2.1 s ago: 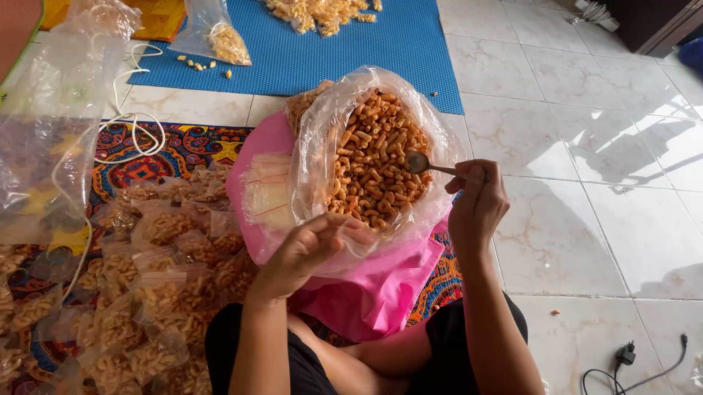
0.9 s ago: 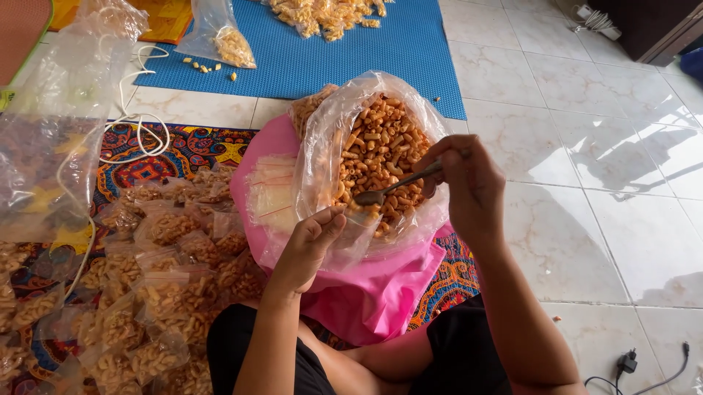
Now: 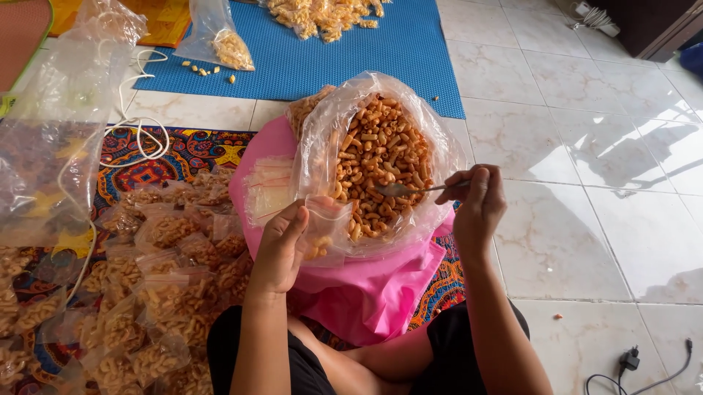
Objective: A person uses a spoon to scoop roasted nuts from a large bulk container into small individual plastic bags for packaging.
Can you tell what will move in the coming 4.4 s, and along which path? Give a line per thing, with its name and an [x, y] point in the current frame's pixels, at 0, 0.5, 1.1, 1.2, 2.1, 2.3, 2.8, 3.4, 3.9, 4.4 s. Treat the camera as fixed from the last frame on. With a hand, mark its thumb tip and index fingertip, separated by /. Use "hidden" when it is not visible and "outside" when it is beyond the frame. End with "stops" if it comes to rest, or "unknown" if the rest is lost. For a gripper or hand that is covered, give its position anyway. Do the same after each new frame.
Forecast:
metal spoon: [424, 189] [422, 180] [397, 191] [392, 194] [385, 210] [395, 203] [437, 187] [404, 198] [405, 190] [410, 193]
small clear zip bag: [325, 230] [338, 234] [345, 239] [344, 239] [348, 244] [348, 243] [335, 238] [336, 238] [336, 239] [342, 241]
left hand: [307, 204]/[328, 201] [323, 212]/[339, 207] [337, 216]/[356, 215] [338, 214]/[355, 216] [337, 218]/[357, 215] [335, 222]/[351, 221] [323, 214]/[344, 207] [325, 207]/[348, 210] [326, 210]/[348, 213] [332, 214]/[352, 214]
right hand: [489, 171]/[467, 177] [494, 172]/[473, 171] [451, 149]/[425, 152] [436, 158]/[411, 161] [439, 176]/[410, 177] [472, 181]/[437, 175] [537, 179]/[504, 168] [449, 207]/[431, 210] [462, 200]/[442, 201] [494, 171]/[464, 173]

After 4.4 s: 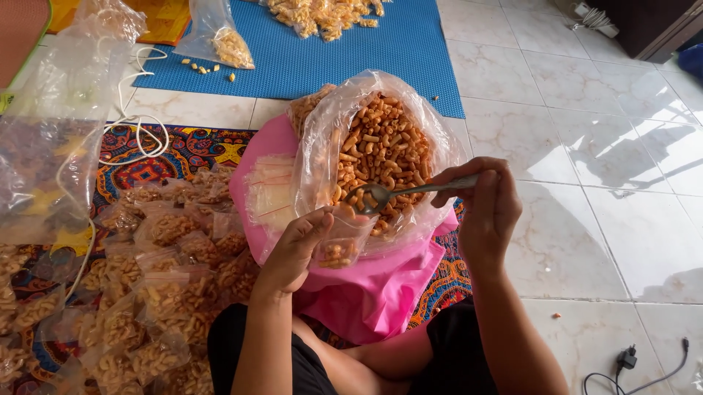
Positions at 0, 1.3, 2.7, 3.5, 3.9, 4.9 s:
metal spoon: [411, 191] [403, 201] [407, 191] [405, 192] [395, 200] [388, 174]
small clear zip bag: [342, 239] [323, 228] [343, 236] [351, 247] [350, 250] [341, 240]
left hand: [332, 212]/[352, 211] [297, 192]/[312, 217] [327, 214]/[348, 209] [337, 223]/[353, 220] [339, 218]/[350, 238] [328, 219]/[347, 216]
right hand: [496, 170]/[466, 171] [465, 182]/[443, 192] [481, 181]/[444, 173] [485, 170]/[444, 167] [473, 168]/[436, 167] [440, 182]/[423, 187]

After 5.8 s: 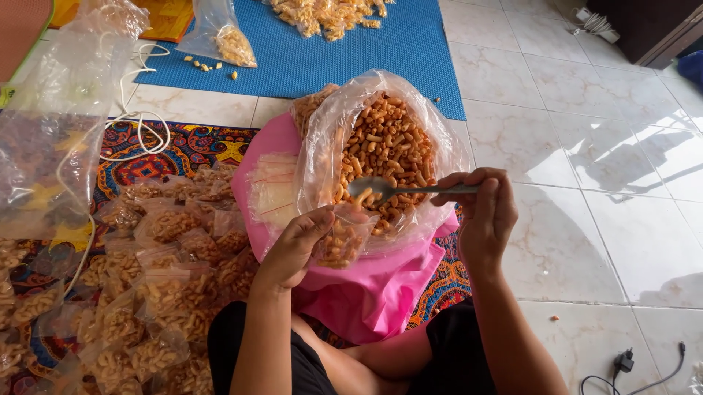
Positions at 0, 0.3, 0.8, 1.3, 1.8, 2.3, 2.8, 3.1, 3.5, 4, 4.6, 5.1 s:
metal spoon: [411, 190] [398, 204] [400, 196] [425, 189] [398, 179] [399, 182] [412, 188] [418, 189] [400, 205] [401, 206] [400, 211] [398, 212]
small clear zip bag: [344, 238] [343, 238] [344, 238] [328, 231] [325, 233] [334, 235] [341, 237] [347, 240] [342, 239] [347, 242] [347, 244] [352, 248]
left hand: [336, 211]/[352, 221] [330, 212]/[345, 222] [328, 220]/[329, 240] [312, 211]/[332, 205] [313, 199]/[335, 213] [326, 213]/[343, 204] [330, 213]/[347, 205] [334, 220]/[350, 214] [333, 214]/[352, 210] [359, 245]/[360, 225] [353, 240]/[349, 240] [363, 247]/[362, 245]
right hand: [498, 180]/[472, 182] [472, 202]/[443, 198] [481, 191]/[443, 184] [514, 171]/[483, 172] [460, 178]/[440, 183] [463, 177]/[444, 180] [487, 176]/[464, 177] [503, 161]/[475, 160] [466, 198]/[434, 191] [471, 192]/[438, 187] [471, 202]/[437, 194] [479, 202]/[445, 194]

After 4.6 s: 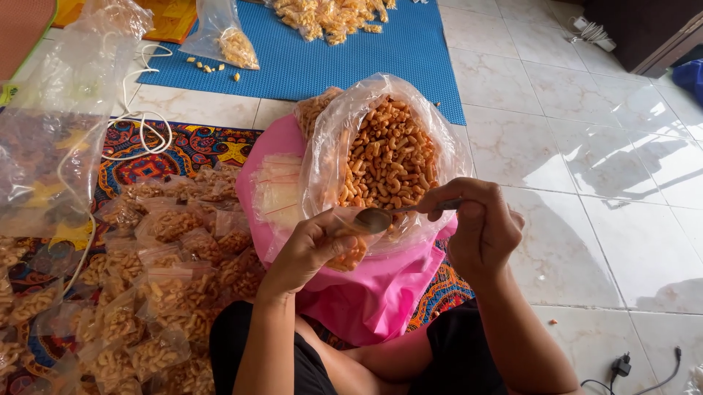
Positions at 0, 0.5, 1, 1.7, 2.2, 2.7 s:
metal spoon: [404, 210] [403, 211] [435, 208] [452, 208] [414, 304] hidden
small clear zip bag: [349, 244] [354, 247] [350, 242] [347, 245] [359, 249] [365, 253]
left hand: [355, 240]/[351, 240] [365, 246]/[364, 245] [359, 237]/[357, 242] [347, 229]/[366, 232] [358, 233]/[369, 221] [374, 253]/[376, 236]
right hand: [474, 201]/[440, 193] [481, 201]/[447, 194] [522, 197]/[482, 185] [578, 217]/[538, 198] [383, 245]/[383, 234] [389, 250]/[389, 247]

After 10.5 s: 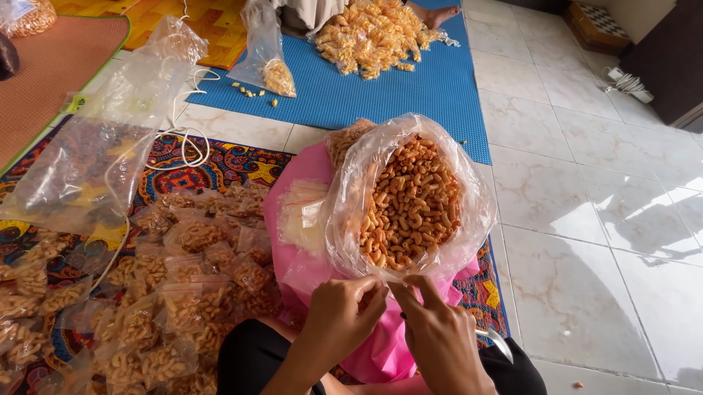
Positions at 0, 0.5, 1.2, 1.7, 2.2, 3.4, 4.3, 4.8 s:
metal spoon: [490, 338] hidden hidden hidden [457, 234] [416, 194] [427, 235] [444, 228]
small clear zip bag: [388, 292] [392, 295] [389, 312] [386, 305] [368, 285] [367, 258] [376, 256] [390, 251]
left hand: [387, 292]/[375, 312] [391, 307]/[383, 286] [401, 314]/[416, 297] [386, 308]/[402, 289] [366, 282]/[382, 266] [362, 248]/[379, 239] [369, 253]/[384, 235] [385, 243]/[398, 227]
right hand: [414, 311]/[398, 285] [403, 318]/[400, 300] [398, 333]/[397, 317] [416, 304]/[407, 286] [495, 237]/[478, 232] [416, 228]/[401, 227] [470, 249]/[456, 250] [500, 247]/[484, 243]

